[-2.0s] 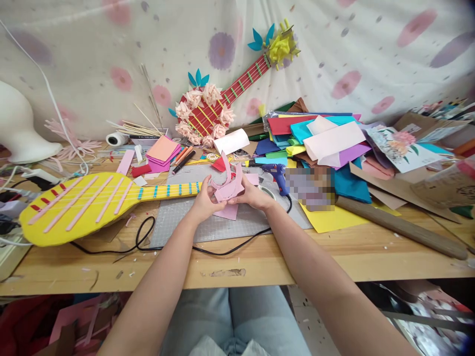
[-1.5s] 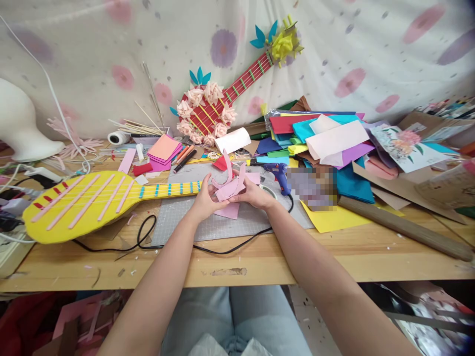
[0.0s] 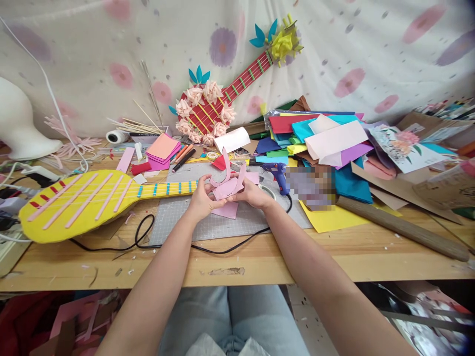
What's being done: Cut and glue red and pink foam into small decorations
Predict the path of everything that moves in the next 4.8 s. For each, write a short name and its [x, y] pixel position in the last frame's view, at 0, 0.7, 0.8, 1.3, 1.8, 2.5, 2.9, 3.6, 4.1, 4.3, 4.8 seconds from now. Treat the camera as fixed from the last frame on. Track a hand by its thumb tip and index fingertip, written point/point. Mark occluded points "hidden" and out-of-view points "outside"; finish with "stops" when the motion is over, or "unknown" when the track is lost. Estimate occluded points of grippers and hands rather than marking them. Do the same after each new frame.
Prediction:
yellow craft guitar with pink stripes: [95, 201] [95, 201] [95, 201] [95, 201] [95, 201] [95, 201] [95, 201] [95, 201] [110, 198] stops
left hand: [227, 201]/[213, 177] [228, 200]/[213, 179] [228, 200]/[213, 180] [228, 201]/[212, 182] [223, 199]/[210, 177] [222, 198]/[210, 174] [224, 203]/[209, 170] [198, 193]/[197, 173] [206, 192]/[203, 169] [208, 194]/[205, 170] [211, 197]/[210, 172]
right hand: [227, 202]/[224, 175] [228, 201]/[225, 174] [229, 201]/[225, 173] [229, 201]/[225, 175] [237, 193]/[230, 172] [235, 182]/[236, 182] [235, 184]/[239, 182] [240, 183]/[242, 179] [238, 187]/[239, 182] [236, 187]/[238, 183] [232, 187]/[239, 183]

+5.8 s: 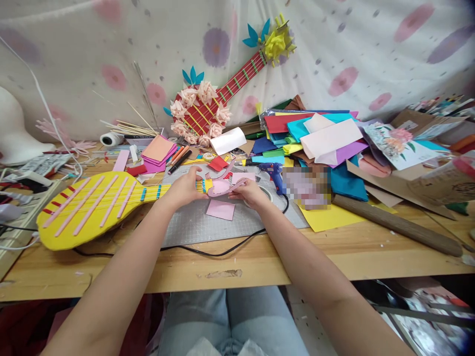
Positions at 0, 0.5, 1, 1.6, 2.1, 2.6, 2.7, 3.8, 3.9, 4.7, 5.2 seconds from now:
curved pink foam headstock: [223, 185] [222, 184] [219, 182] [216, 181] [217, 189] [217, 197] stops
small pink foam rectangle: [220, 210] [220, 210] [220, 210] [227, 202] [240, 183] [234, 184] [234, 184] [241, 184] [241, 187] [237, 189] [231, 188]
yellow craft guitar with pink stripes: [104, 204] [103, 203] [101, 205] [97, 205] stops
left hand: [209, 198]/[203, 172] [208, 196]/[200, 171] [206, 193]/[198, 170] [203, 193]/[195, 171] [203, 200]/[197, 180] [204, 206]/[200, 188] stops
right hand: [229, 189]/[235, 185] [233, 185]/[237, 182] [232, 194]/[237, 190] [236, 203]/[235, 197] [245, 179]/[241, 179] [246, 171]/[237, 179] [243, 176]/[237, 179] [240, 195]/[234, 183] [238, 200]/[235, 185] [232, 206]/[233, 188] [226, 206]/[225, 181]

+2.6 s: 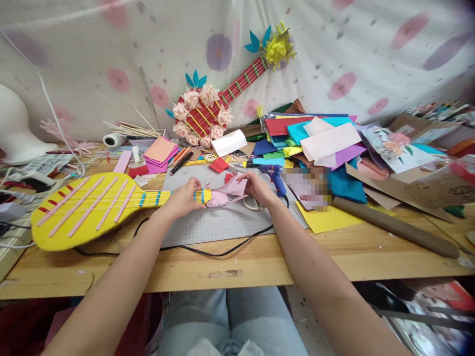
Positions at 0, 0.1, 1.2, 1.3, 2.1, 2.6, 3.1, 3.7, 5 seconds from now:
right hand: [247, 172]/[239, 180] [245, 178]/[238, 180] [241, 196]/[235, 184] [239, 201]/[236, 186] [233, 207]/[234, 189] [227, 206]/[227, 182] stops

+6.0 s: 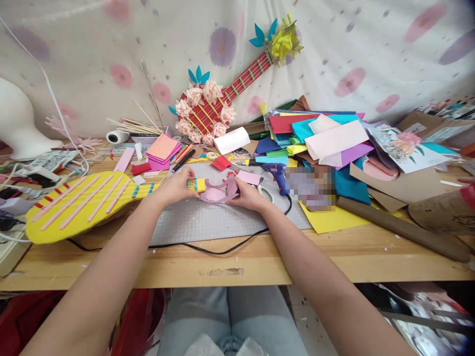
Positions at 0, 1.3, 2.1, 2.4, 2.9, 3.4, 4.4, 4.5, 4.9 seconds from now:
small pink foam rectangle: [232, 188] [215, 149] [183, 176] [186, 177] stops
blue hot glue gun: [278, 173] hidden [278, 165] [244, 160] [219, 162] [219, 162] [221, 159] stops
left hand: [199, 196]/[193, 177] [218, 152]/[210, 140] [171, 174]/[182, 173] [178, 177]/[185, 172] [182, 177]/[188, 172] stops
right hand: [227, 203]/[226, 183] [232, 165]/[232, 142] [272, 170]/[276, 174] [240, 166]/[243, 176] [214, 170]/[224, 177] [213, 169]/[221, 174] [215, 168]/[222, 169] [216, 168]/[223, 170] [219, 167]/[227, 170]

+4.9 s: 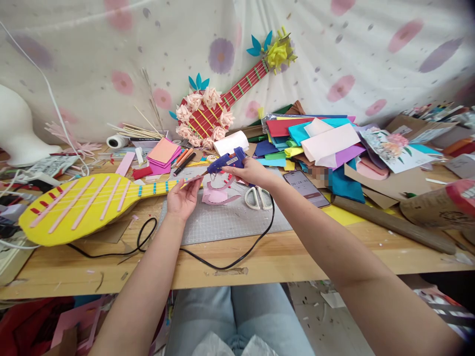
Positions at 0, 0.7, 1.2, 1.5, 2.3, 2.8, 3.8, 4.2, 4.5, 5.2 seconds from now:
small pink foam rectangle: [191, 180] [190, 180] [190, 180] [190, 180] [191, 179] [182, 175] [240, 148] [256, 166] [241, 183] [239, 186]
blue hot glue gun: [228, 161] [230, 160] [222, 160] [219, 160] [246, 151] [278, 172] hidden hidden [278, 176] [278, 176]
left hand: [184, 180]/[192, 174] [184, 179]/[192, 174] [183, 179]/[192, 174] [183, 179]/[192, 174] [182, 178]/[194, 173] [168, 172]/[182, 170] [241, 154]/[230, 131] [213, 198]/[208, 163] [216, 207]/[206, 176] [222, 210]/[211, 181]
right hand: [222, 169]/[229, 173] [223, 168]/[229, 170] [216, 169]/[224, 172] [214, 169]/[223, 174] [237, 157]/[242, 167] [271, 176]/[276, 179] [238, 172]/[234, 135] [250, 177]/[253, 161] [237, 194]/[238, 176] [236, 198]/[234, 177]

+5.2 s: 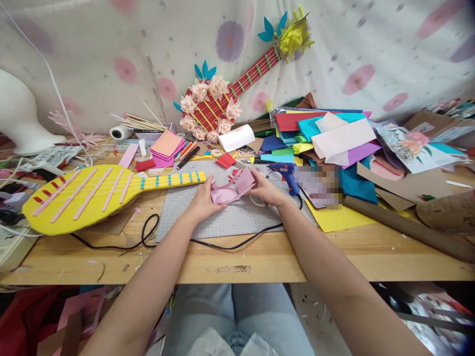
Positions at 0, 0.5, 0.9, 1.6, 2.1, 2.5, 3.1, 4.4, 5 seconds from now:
curved pink foam headstock: [225, 194] [225, 194] [225, 194] [225, 194] [225, 194] [225, 194] [225, 194] [238, 191] [240, 190]
left hand: [226, 206]/[215, 176] [225, 205]/[214, 175] [224, 205]/[214, 177] [224, 205]/[214, 178] [224, 205]/[214, 178] [224, 205]/[214, 178] [224, 205]/[214, 179] [246, 193]/[243, 170] [248, 193]/[243, 165]
right hand: [240, 194]/[239, 172] [240, 196]/[238, 173] [240, 196]/[238, 173] [238, 197]/[236, 177] [237, 199]/[235, 180] [242, 201]/[235, 176] [237, 200]/[235, 184] [239, 200]/[233, 180] [240, 200]/[233, 178]

